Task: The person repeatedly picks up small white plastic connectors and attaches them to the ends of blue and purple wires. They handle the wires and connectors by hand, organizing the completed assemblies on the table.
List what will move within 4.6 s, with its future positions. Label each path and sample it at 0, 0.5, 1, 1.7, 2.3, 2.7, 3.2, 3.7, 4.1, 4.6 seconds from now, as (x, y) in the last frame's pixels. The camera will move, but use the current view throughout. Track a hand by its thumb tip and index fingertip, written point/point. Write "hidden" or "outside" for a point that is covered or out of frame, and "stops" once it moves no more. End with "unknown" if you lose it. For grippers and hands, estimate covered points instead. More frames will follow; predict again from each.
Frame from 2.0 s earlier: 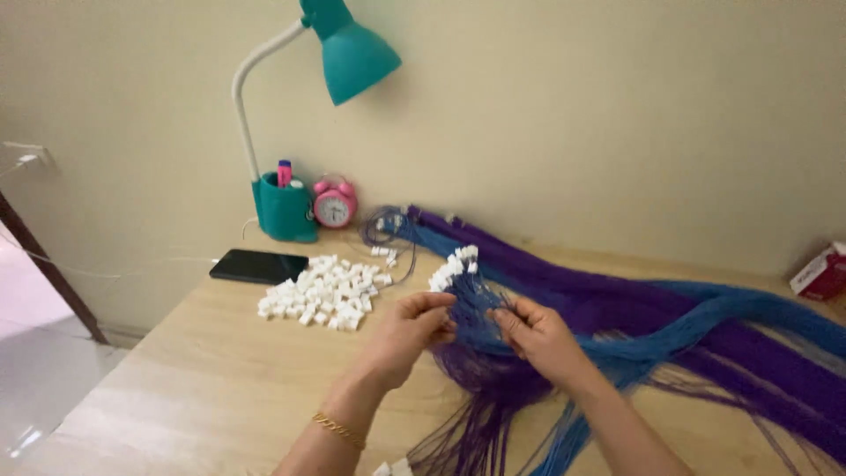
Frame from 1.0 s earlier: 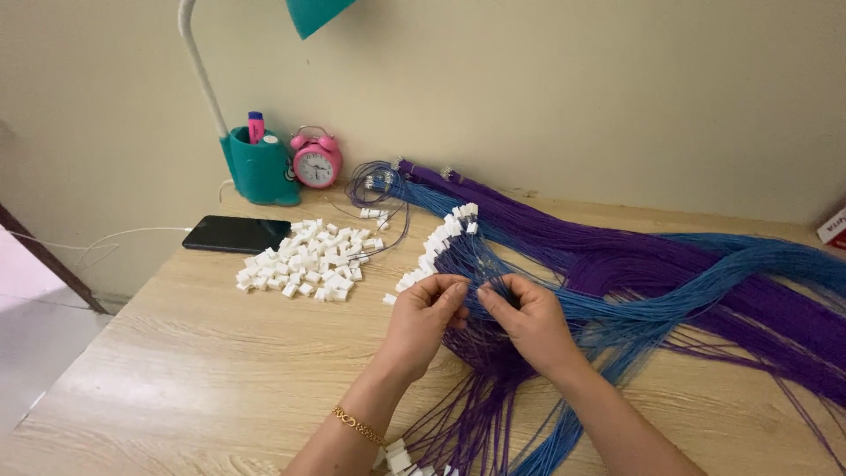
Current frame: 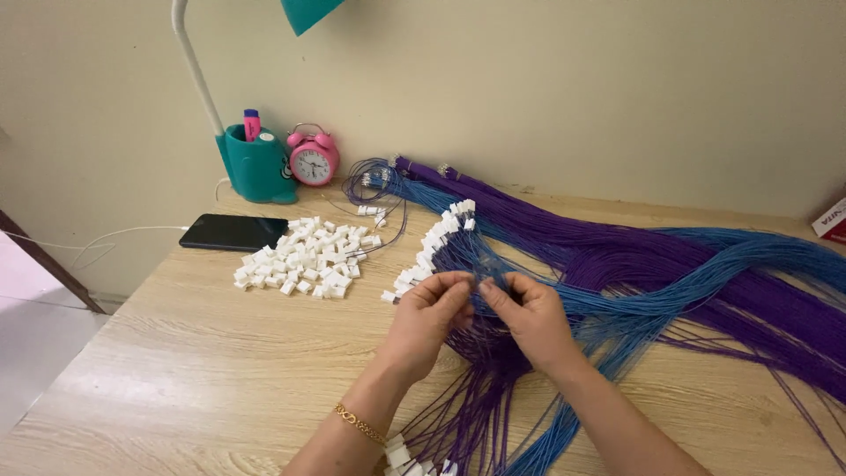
white connector on purple wire: hidden (454, 281) (452, 285) (459, 288) (463, 291) (466, 293) (469, 295) (424, 272) hidden hidden
left hand: (466, 288)/(471, 280) (449, 280)/(457, 266) (444, 272)/(455, 276) (452, 273)/(457, 278) (459, 279)/(461, 286) (462, 279)/(463, 287) (466, 282)/(468, 291) (446, 275)/(435, 262) (465, 279)/(467, 271) (454, 274)/(465, 269)
right hand: (480, 284)/(479, 291) (485, 292)/(492, 292) (486, 293)/(490, 291) (493, 298)/(494, 306) (490, 299)/(491, 307) (487, 298)/(490, 304) (484, 298)/(488, 308) (492, 273)/(487, 294) (480, 291)/(474, 307) (492, 283)/(490, 288)

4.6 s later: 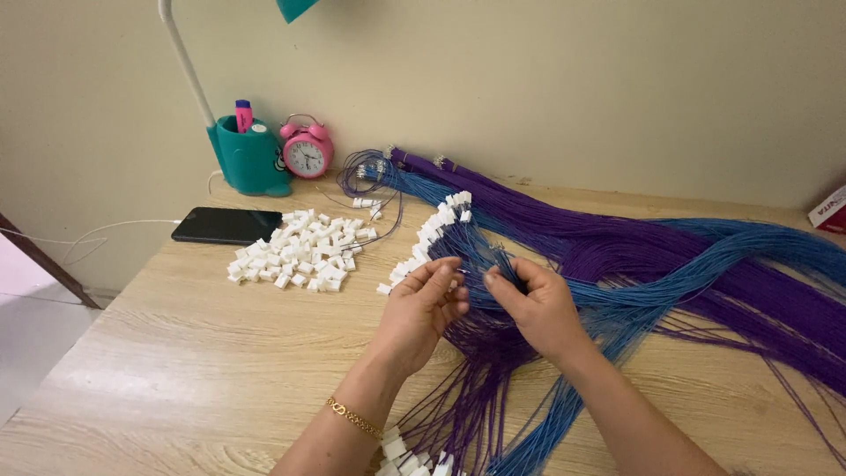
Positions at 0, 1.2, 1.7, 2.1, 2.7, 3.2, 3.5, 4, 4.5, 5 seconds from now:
white connector on purple wire: (457, 276) (456, 279) (460, 280) (467, 285) (425, 275) hidden hidden hidden hidden hidden
left hand: (450, 265)/(460, 261) (447, 269)/(450, 259) (451, 272)/(455, 260) (460, 278)/(463, 266) (451, 269)/(446, 258) (470, 281)/(469, 280) (459, 275)/(466, 272) (463, 277)/(465, 274) (372, 442)/(390, 400) (353, 397)/(362, 387)
right hand: (488, 274)/(486, 279) (487, 289)/(493, 304) (485, 290)/(489, 305) (478, 288)/(487, 304) (483, 274)/(480, 287) (471, 293)/(465, 289) (478, 281)/(473, 296) (482, 279)/(481, 290) stops

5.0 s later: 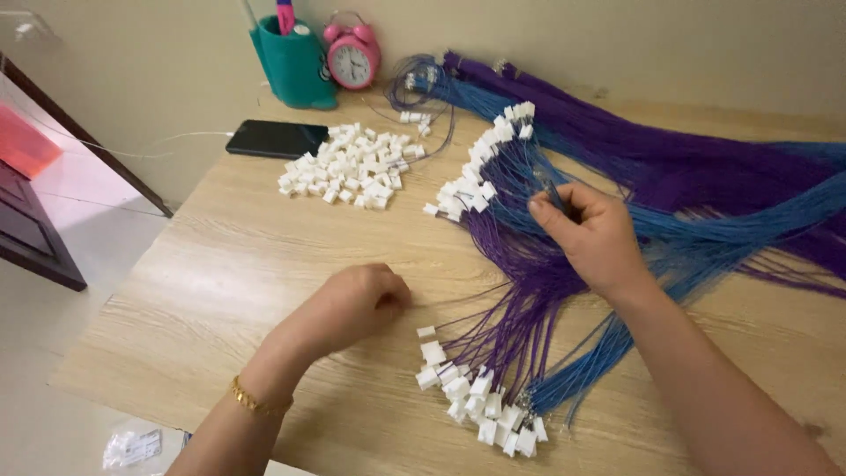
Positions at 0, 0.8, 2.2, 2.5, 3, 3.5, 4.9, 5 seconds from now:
white connector on purple wire: hidden (444, 209) (507, 209) (507, 209) (503, 210) (504, 211) hidden hidden
left hand: (396, 312)/(406, 304) (446, 221)/(445, 198) (502, 211)/(505, 198) (505, 209)/(506, 197) (504, 210)/(505, 197) (507, 213)/(506, 200) (498, 202)/(502, 199) (485, 204)/(487, 193)
right hand: (536, 201)/(535, 210) (543, 188)/(538, 202) (537, 211)/(539, 223) (537, 211)/(542, 226) (533, 212)/(536, 226) (529, 211)/(525, 221) (532, 205)/(530, 204) (532, 204)/(532, 204)

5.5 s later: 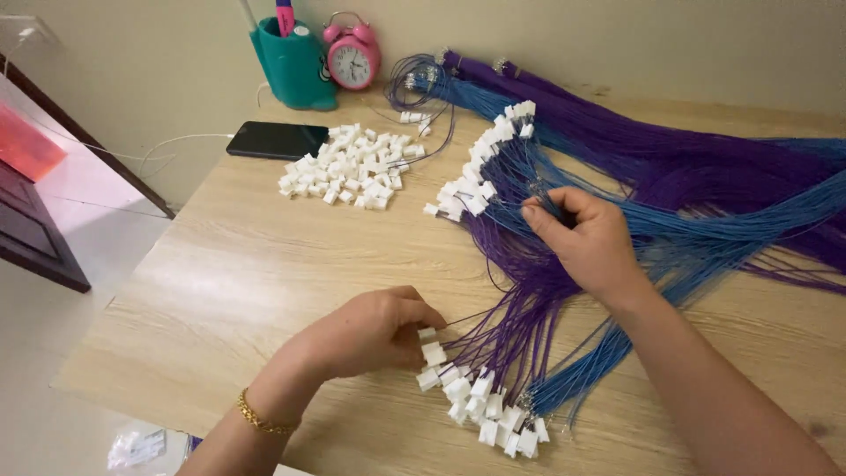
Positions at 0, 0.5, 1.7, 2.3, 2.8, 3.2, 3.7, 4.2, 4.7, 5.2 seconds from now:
white connector on purple wire: (427, 335) (423, 270) (485, 202) (491, 207) (498, 210) (502, 214) (478, 195) hidden hidden hidden
left hand: (417, 362)/(441, 329) (416, 278)/(433, 255) (482, 208)/(477, 184) (492, 214)/(487, 190) (501, 217)/(497, 196) (504, 222)/(502, 201) (471, 204)/(468, 188) (502, 206)/(505, 201) (491, 210)/(493, 206) (433, 354)/(439, 328)
right hand: (529, 210)/(529, 209) (525, 200)/(525, 210) (530, 210)/(530, 211) (521, 214)/(529, 217) (527, 210)/(531, 218) (519, 218)/(524, 221) (537, 193)/(524, 199) (518, 218)/(508, 219) (526, 204)/(523, 209) (531, 206)/(527, 213)

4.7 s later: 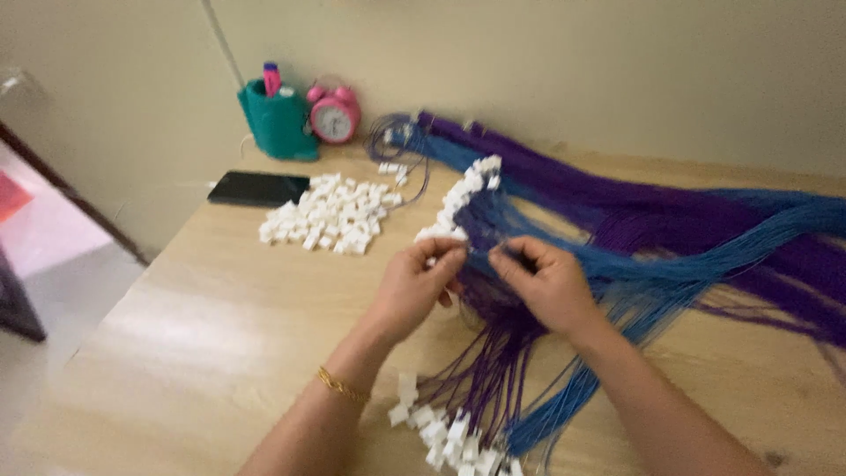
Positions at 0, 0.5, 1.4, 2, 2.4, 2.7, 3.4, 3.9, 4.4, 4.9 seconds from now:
white connector on purple wire: (407, 383) (407, 385) (439, 244) (456, 250) (460, 253) (460, 253) (462, 255) (468, 261) (467, 261) (444, 253)
left hand: (462, 256)/(464, 252) (410, 398)/(416, 371) (441, 253)/(447, 235) (459, 252)/(464, 233) (460, 255)/(465, 234) (460, 256)/(465, 235) (461, 257)/(466, 236) (472, 265)/(476, 246) (474, 267)/(476, 248) (452, 260)/(457, 244)
right hand: (494, 251)/(491, 255) (498, 252)/(495, 258) (502, 250)/(499, 253) (498, 252)/(500, 268) (497, 257)/(498, 269) (498, 259)/(501, 270) (497, 264)/(500, 272) (496, 262)/(503, 274) (488, 264)/(497, 277) (501, 247)/(493, 254)

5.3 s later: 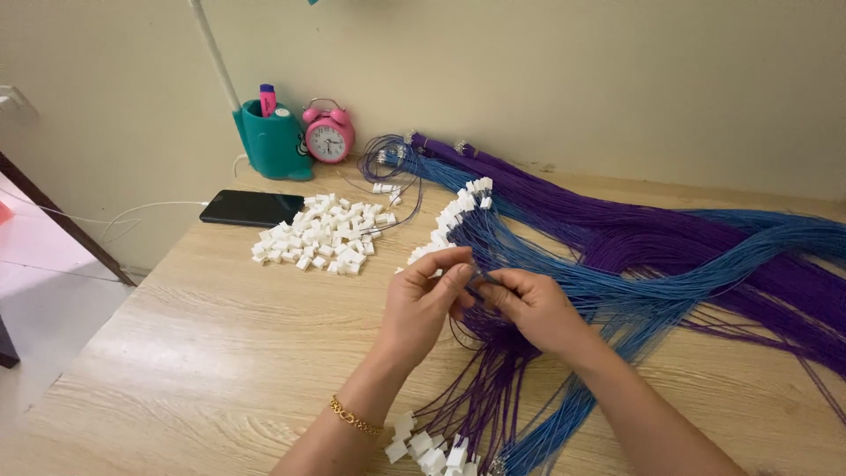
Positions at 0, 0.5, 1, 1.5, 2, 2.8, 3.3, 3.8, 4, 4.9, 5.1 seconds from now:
white connector on purple wire: (403, 423) (403, 423) (403, 423) (403, 423) (408, 418) (455, 270) (448, 272) (452, 273) (450, 277) (458, 282) (459, 285)
left hand: (467, 269)/(469, 256) (459, 268)/(465, 268) (470, 275)/(469, 274) (458, 312)/(452, 286) (416, 425)/(415, 405) (464, 274)/(463, 257) (443, 273)/(451, 258) (442, 265)/(455, 264) (441, 259)/(453, 277) (451, 260)/(456, 285) (454, 262)/(456, 287)
right hand: (484, 287)/(474, 291) (489, 275)/(481, 276) (490, 275)/(483, 279) (493, 279)/(493, 278) (482, 275)/(483, 279) (486, 280)/(487, 279) (488, 280)/(490, 281) (492, 279)/(494, 280) (491, 285)/(492, 283) (485, 288)/(489, 288) (486, 291)/(489, 292)

